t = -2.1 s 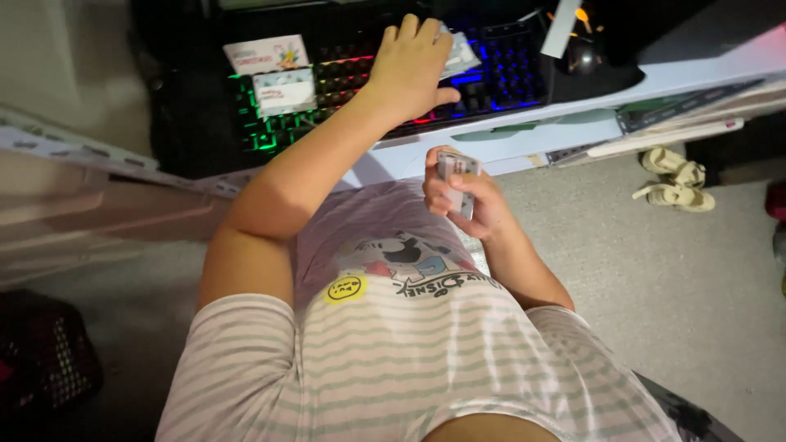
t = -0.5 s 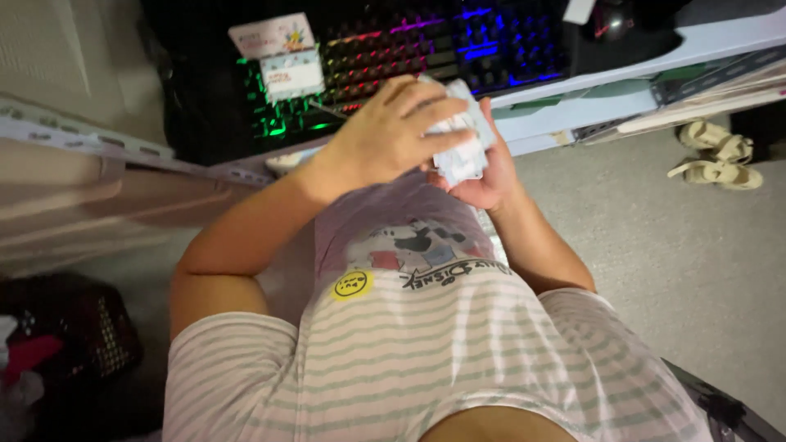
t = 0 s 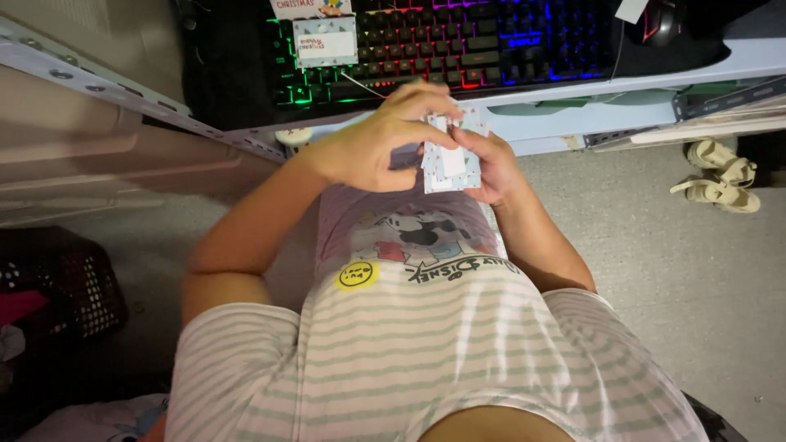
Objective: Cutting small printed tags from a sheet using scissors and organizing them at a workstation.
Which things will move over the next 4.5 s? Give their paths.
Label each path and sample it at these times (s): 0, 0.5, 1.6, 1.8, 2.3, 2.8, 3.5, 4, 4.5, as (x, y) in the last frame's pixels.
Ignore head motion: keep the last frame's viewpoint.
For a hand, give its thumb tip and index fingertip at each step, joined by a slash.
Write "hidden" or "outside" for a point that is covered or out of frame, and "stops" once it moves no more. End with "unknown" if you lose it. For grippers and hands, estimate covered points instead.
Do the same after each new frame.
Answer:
stack of printed gift tags: (454, 153) (427, 193) (429, 180) (422, 188) (425, 187) (419, 166) (409, 185) (431, 165) (416, 160)
blue-bordered gift tag: (325, 42) (325, 42) (325, 42) (325, 42) (325, 42) (329, 42) (416, 152) hidden hidden
thin white paper sliver: (365, 87) (365, 87) (365, 87) (365, 87) (365, 87) (365, 87) (365, 87) (392, 102) hidden
left hand: (423, 170)/(455, 141) (410, 140)/(435, 132) (421, 182)/(452, 119) (425, 197)/(451, 129) (432, 185)/(449, 139) (331, 59)/(323, 11) (411, 153)/(419, 135) (375, 84)/(377, 93) (235, 27)/(228, 11)
right hand: (459, 132)/(439, 133) (430, 173)/(395, 173) (415, 176)/(412, 156) (402, 167)/(394, 136) (402, 161)/(396, 152) (402, 164)/(387, 157) (414, 171)/(380, 182) (419, 167)/(399, 154) (406, 162)/(384, 152)

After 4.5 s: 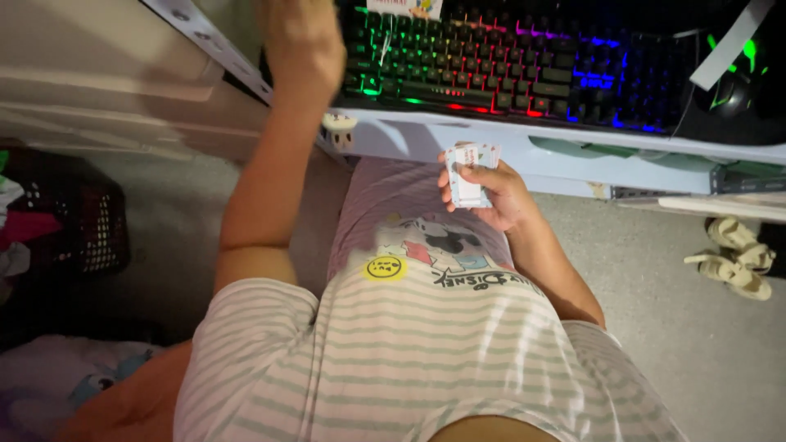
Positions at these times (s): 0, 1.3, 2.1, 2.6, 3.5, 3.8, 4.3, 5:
stack of printed gift tags: (470, 174) (465, 184) (460, 177) (499, 120) (498, 96) (485, 111) (497, 148) (534, 146)
pink Merry Christmas tag: (405, 7) (405, 7) (405, 7) outside (477, 74) (489, 85) hidden hidden
left hand: (336, 13)/outside (476, 203)/(480, 118) (476, 202)/(477, 109) (421, 33)/outside (442, 85)/(461, 60) (467, 130)/(475, 77) (480, 127)/(489, 105) (389, 45)/(377, 42)
right hand: (461, 174)/(440, 160) (438, 195)/(447, 160) (438, 197)/(448, 148) (504, 134)/(517, 121) (508, 99)/(524, 88) (491, 115)/(513, 92) (444, 170)/(493, 96) (511, 148)/(512, 127)

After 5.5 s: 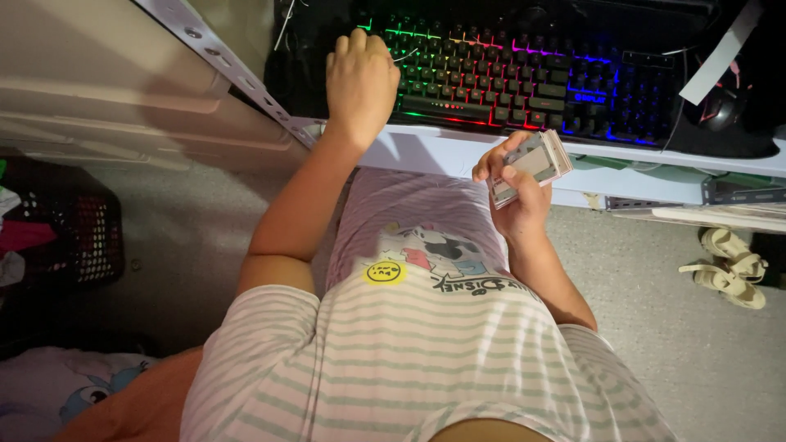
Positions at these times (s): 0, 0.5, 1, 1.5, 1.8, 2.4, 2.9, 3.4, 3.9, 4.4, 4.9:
stack of printed gift tags: (529, 168) (527, 167) (582, 184) (648, 212) (591, 181) (598, 207) (677, 246) (676, 237) (664, 227) (572, 157) (483, 166)
wide white paper strip: (721, 54) (721, 54) (721, 54) outside (610, 2) (317, 5) stops
short white paper sliver: (405, 55) (362, 50) (318, 45) stops
long bent paper sliver: (675, 124) (675, 124) (675, 124) (675, 124) (675, 124) (673, 86) (783, 82) hidden hidden hidden hidden
left hand: (382, 64)/(381, 64) (298, 2)/(302, 7) (663, 82)/(672, 64) (728, 35)/outside outside (660, 104)/(662, 98) outside (727, 41)/(742, 33) outside outside (487, 167)/(479, 112)
right hand: (505, 171)/(508, 149) (501, 173)/(504, 151) (554, 185)/(557, 167) (627, 207)/(634, 185) (564, 182)/(575, 163) (561, 208)/(569, 190) (640, 237)/(653, 212) (641, 233)/(654, 207) (630, 224)/(643, 197) (549, 165)/(546, 143) (435, 183)/(457, 144)

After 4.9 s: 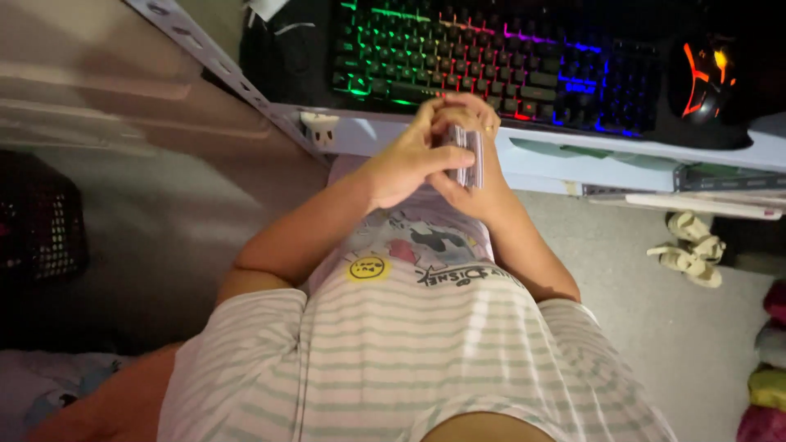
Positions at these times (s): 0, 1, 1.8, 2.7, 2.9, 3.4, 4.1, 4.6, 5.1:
stack of printed gift tags: (465, 156) (337, 87) (306, 64) (302, 69) (302, 69) (302, 69) (301, 55) (280, 33) (311, 50)
black LED gaming mouse: (705, 81) (705, 81) (705, 81) (708, 59) (704, 57) stops
left hand: (470, 157)/(461, 100) (324, 121)/(316, 95) (312, 86)/(290, 66) (450, 100)/(385, 37) (450, 104)/(385, 36) (450, 106)/(383, 31) (301, 90)/(267, 23) (279, 72)/(261, 21) (291, 82)/(291, 58)
right hand: (418, 173)/(439, 133) (436, 151)/(452, 124) (542, 142)/(554, 137) (679, 72)/(719, 35) (681, 72)/(719, 38) (673, 71)/(714, 40) (671, 75)/(705, 45) (673, 68)/(708, 43) (678, 73)/(707, 49)

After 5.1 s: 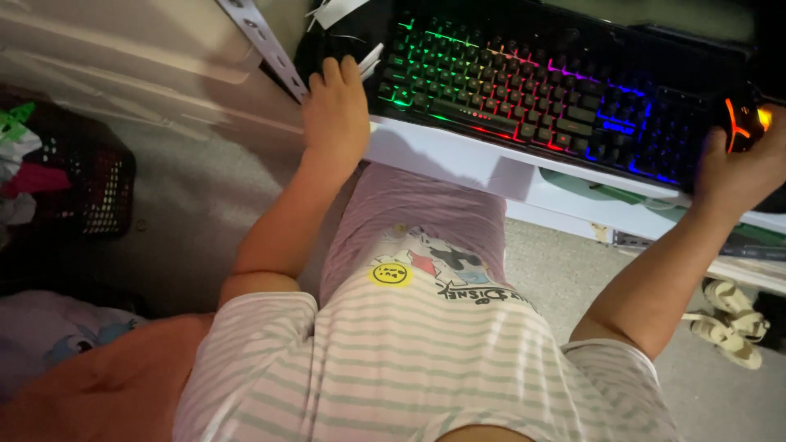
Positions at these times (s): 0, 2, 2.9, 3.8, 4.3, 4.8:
stack of printed gift tags: (366, 63) hidden outside stops
black LED gaming mouse: (745, 120) (751, 119) (744, 114) (770, 119) (760, 117) (760, 117)
right hand: (720, 132)/(753, 112) (724, 133)/(767, 109) (723, 127)/(760, 93) (738, 123)/(784, 92) (734, 124)/(771, 91) (735, 126)/(768, 92)

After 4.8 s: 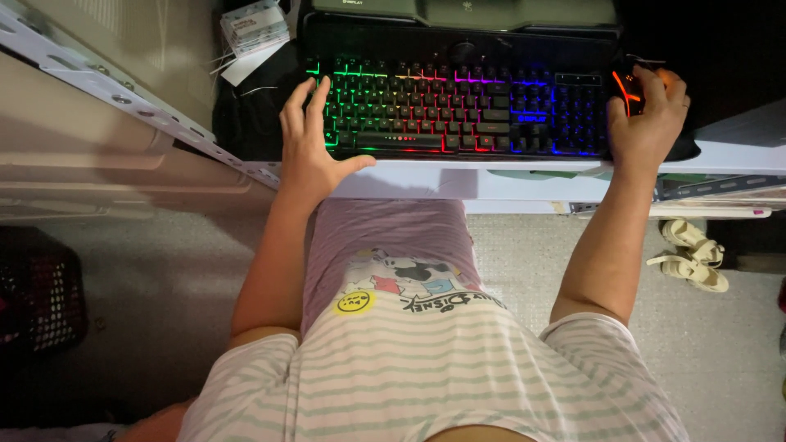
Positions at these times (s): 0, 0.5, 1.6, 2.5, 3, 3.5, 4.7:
left hand: (373, 160)/(326, 81) (372, 161)/(324, 82) (373, 160)/(326, 83) (375, 160)/(328, 82) (377, 159)/(329, 83) (377, 158)/(331, 85) (355, 155)/(320, 131)

